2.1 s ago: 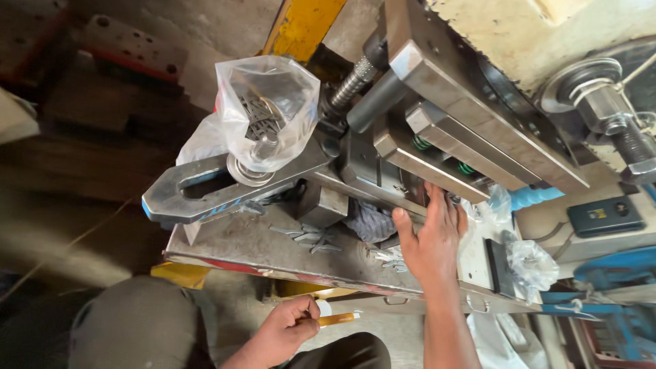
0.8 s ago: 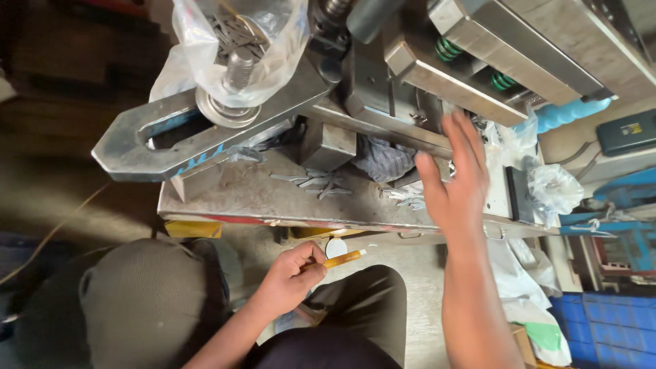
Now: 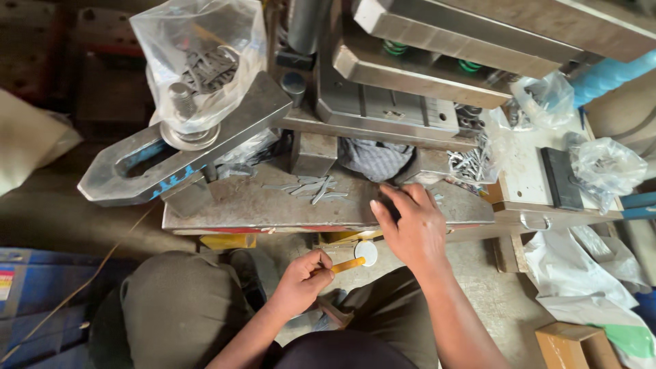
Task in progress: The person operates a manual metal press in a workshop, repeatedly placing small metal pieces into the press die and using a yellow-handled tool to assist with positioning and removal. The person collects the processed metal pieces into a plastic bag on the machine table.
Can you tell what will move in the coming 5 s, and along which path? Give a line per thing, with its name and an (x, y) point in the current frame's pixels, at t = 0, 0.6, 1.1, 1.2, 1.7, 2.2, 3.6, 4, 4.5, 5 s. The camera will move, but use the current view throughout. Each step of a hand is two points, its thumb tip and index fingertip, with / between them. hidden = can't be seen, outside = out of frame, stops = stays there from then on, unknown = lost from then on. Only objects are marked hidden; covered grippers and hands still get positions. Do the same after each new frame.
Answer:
yellow-handled blade tool: (346, 265) (351, 266) (358, 265) (358, 264) (366, 261) (365, 261) (357, 256) (354, 266) (344, 266) (340, 272)
small flat metal strip: hidden (387, 211) (409, 171) (415, 141) hidden hidden hidden hidden hidden hidden
left hand: (333, 276)/(328, 275) (339, 277)/(334, 275) (344, 275)/(337, 275) (345, 273)/(339, 272) (353, 273)/(346, 272) (353, 273)/(345, 273) (346, 264)/(341, 263) (347, 270)/(342, 266) (342, 265)/(337, 262) (340, 268)/(334, 267)
right hand: (374, 203)/(383, 185) (393, 221)/(395, 212) (423, 188)/(421, 175) (429, 162)/(428, 146) (404, 102)/(425, 73) (407, 106)/(421, 72) (404, 199)/(426, 171) (397, 178)/(430, 123) (365, 132)/(412, 83) (392, 216)/(403, 198)

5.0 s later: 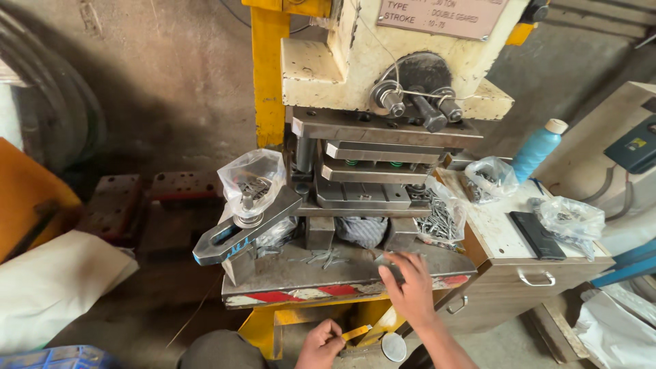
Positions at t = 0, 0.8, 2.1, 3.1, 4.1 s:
yellow-handled blade tool: (355, 333) (355, 346) (329, 258) (340, 259) (292, 257)
left hand: (354, 330)/(348, 329) (356, 341)/(349, 337) (306, 282)/(303, 280) (315, 275)/(313, 275) (262, 274)/(265, 267)
right hand: (382, 268)/(387, 253) (389, 267)/(394, 271) (385, 282)/(391, 282) (399, 260)/(405, 245) (448, 235)/(456, 233)

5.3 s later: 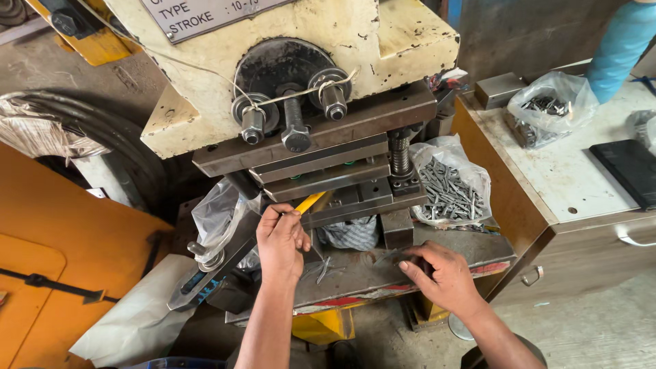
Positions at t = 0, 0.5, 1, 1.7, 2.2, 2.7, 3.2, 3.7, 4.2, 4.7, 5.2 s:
yellow-handled blade tool: (310, 202) (316, 197) (359, 278) (394, 333) (401, 335) (411, 334) (412, 333) (411, 333) (402, 338) (398, 340) (397, 342)
small flat metal strip: (398, 256) (397, 253) (399, 249) (386, 212) (377, 186) hidden hidden hidden hidden hidden hidden
left hand: (296, 213)/(291, 210) (310, 202)/(306, 203) (331, 297)/(327, 298) (382, 338)/(378, 336) (387, 343)/(384, 341) (394, 344)/(391, 344) (398, 347)/(392, 346) (397, 348)/(392, 347) (388, 352)/(383, 352) stops
right hand: (403, 266)/(407, 253) (400, 265)/(405, 254) (407, 256)/(409, 246) (362, 214)/(366, 178) (385, 196)/(386, 187) (371, 213)/(384, 167) (364, 188)/(380, 156) (360, 183)/(378, 149) (354, 189)/(369, 160) (377, 263)/(378, 239) (375, 300)/(377, 277)

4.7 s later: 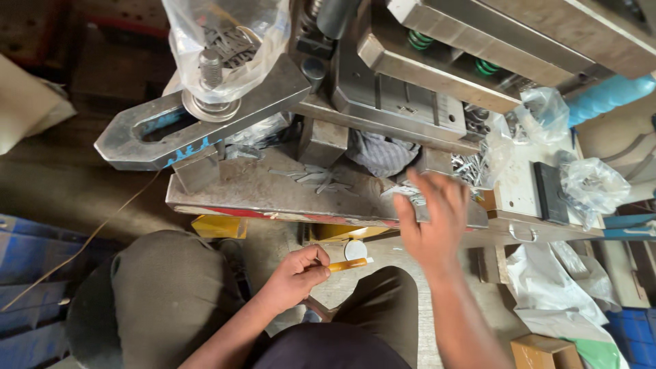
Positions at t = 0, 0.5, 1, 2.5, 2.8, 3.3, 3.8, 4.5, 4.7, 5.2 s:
small flat metal strip: hidden (365, 208) (400, 204) hidden hidden hidden hidden hidden hidden hidden
left hand: (328, 272)/(324, 271) (327, 272)/(323, 270) (333, 271)/(328, 269) (343, 272)/(338, 270) stops
right hand: (394, 195)/(410, 172) (357, 227)/(373, 207) (411, 214)/(409, 207) (409, 92)/(432, 68) (410, 93)/(433, 65) (408, 104)/(440, 73) (409, 105)/(440, 71) (412, 104)/(437, 73) (404, 113)/(440, 76) (412, 113)/(448, 72)

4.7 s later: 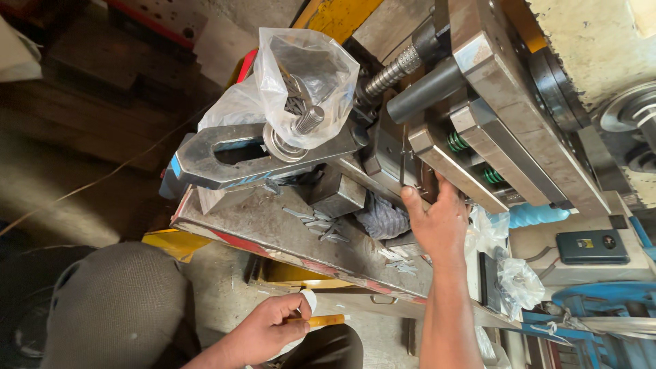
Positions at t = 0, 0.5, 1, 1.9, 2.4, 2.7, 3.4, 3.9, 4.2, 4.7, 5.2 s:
yellow-handled blade tool: (326, 321) (326, 320) (324, 319) (355, 165) (359, 146) (359, 154) (363, 150) (367, 163) (377, 167) (368, 160) (376, 168)
left hand: (308, 329)/(301, 327) (310, 329)/(303, 325) (306, 328)/(299, 324) (328, 179)/(327, 179) (345, 147)/(345, 143) (337, 162)/(335, 163) (347, 152)/(348, 150) (344, 176)/(345, 177) (356, 176)/(357, 176) (346, 162)/(342, 159) (358, 184)/(360, 185)
right hand: (406, 191)/(439, 169) (410, 192)/(444, 167) (395, 214)/(434, 179) (370, 191)/(396, 145) (371, 193)/(392, 150) (370, 191)/(389, 146) (369, 192)/(391, 146) (368, 189)/(394, 152) (368, 188)/(395, 158) (368, 188)/(398, 151) (371, 189)/(398, 146)

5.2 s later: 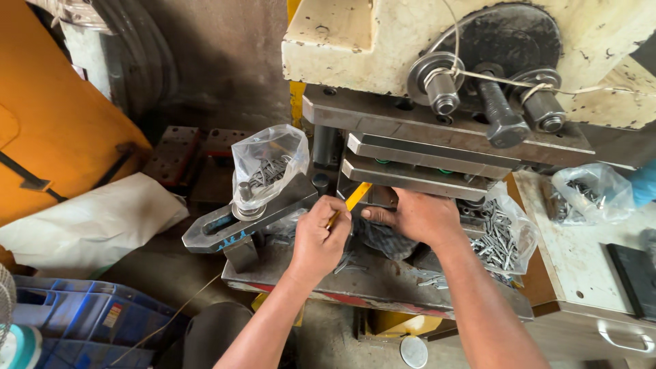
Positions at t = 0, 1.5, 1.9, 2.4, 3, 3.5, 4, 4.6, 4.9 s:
yellow-handled blade tool: (356, 197) (377, 351) stops
small flat metal strip: hidden hidden hidden (363, 173) (359, 189) (364, 186) (361, 186) (370, 173) hidden
left hand: (346, 216)/(345, 216) (367, 351)/(365, 345) (368, 354)/(365, 348) (365, 353)/(363, 350) (365, 351)/(362, 347) (367, 352)/(364, 348) (365, 353)/(364, 348) (366, 355)/(363, 351) (363, 356)/(359, 354)
right hand: (362, 216)/(379, 171) (350, 218)/(358, 197) (366, 211)/(390, 166) (358, 213)/(371, 170) (371, 203)/(370, 197) (369, 209)/(369, 199) (372, 204)/(371, 195) (359, 218)/(375, 169) (366, 211)/(398, 167)

